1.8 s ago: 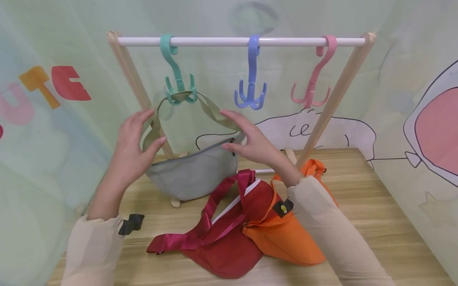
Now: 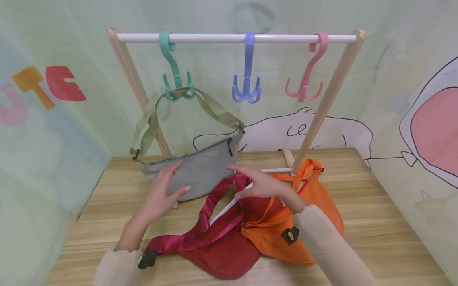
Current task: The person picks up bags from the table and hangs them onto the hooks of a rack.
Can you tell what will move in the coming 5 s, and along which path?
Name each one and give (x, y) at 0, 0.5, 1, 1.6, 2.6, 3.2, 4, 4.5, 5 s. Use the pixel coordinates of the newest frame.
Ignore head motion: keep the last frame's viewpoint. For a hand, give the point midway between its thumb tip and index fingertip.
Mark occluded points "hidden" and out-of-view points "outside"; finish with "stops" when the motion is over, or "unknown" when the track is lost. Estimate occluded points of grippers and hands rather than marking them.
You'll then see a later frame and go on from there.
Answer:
left hand: (178, 175) (185, 194) (188, 214) (188, 226) (188, 232) (186, 231) (187, 233) (188, 234) (190, 232)
right hand: (222, 181) (217, 194) (209, 208) (206, 219) (200, 224) (199, 225) (203, 230) stops

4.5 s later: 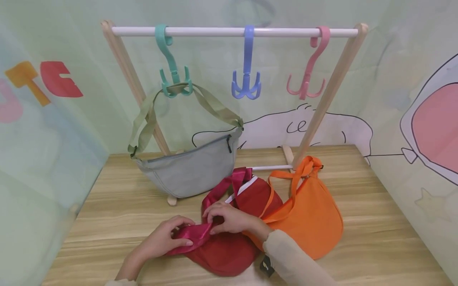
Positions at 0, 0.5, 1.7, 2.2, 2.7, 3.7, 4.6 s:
right hand: (203, 228) (203, 226) (205, 226) (204, 225) (203, 224) (210, 214) (210, 215)

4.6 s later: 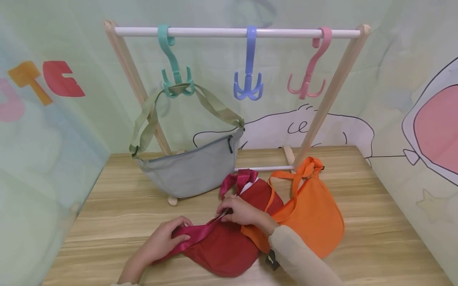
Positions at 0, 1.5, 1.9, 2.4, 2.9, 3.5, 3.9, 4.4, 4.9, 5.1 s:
dark red waist bag: (224, 235) (224, 235) (224, 235) (224, 234) (224, 234) (224, 232) (224, 230) (225, 229) stops
left hand: (184, 231) (183, 223) (182, 216) (178, 210) (177, 208) (177, 201) (177, 196) (178, 188) (180, 180) (179, 177)
right hand: (211, 215) (211, 208) (212, 205) (215, 200) (219, 196) (222, 189) (223, 186) (225, 178) (228, 172) (229, 170)

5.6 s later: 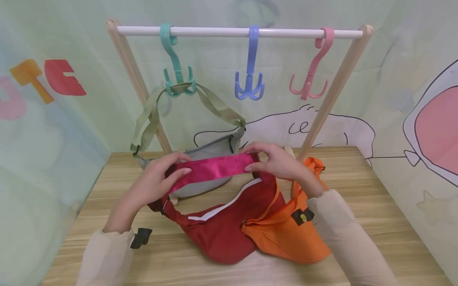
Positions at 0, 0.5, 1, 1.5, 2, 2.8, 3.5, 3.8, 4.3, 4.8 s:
dark red waist bag: (227, 222) (227, 220) (228, 218) (228, 217) (229, 215) (230, 212) (232, 209) (232, 207) (232, 204) (233, 202)
left hand: (183, 167) (189, 162) (195, 166) (197, 166) (199, 157) (201, 143) (206, 135) (207, 133) (207, 127) (207, 120)
right hand: (234, 162) (240, 156) (243, 154) (247, 153) (251, 148) (255, 139) (262, 131) (263, 129) (265, 123) (267, 121)

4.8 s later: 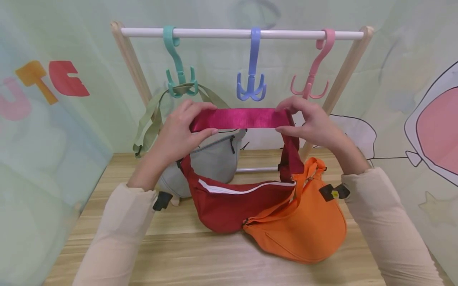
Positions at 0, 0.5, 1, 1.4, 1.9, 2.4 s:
dark red waist bag: (235, 202) (236, 196) (236, 190) (235, 185) (236, 181) (234, 174)
left hand: (208, 121) (210, 112) (210, 106) (212, 103) (213, 100) (213, 96)
right hand: (268, 122) (271, 115) (271, 108) (271, 105) (270, 102) (270, 97)

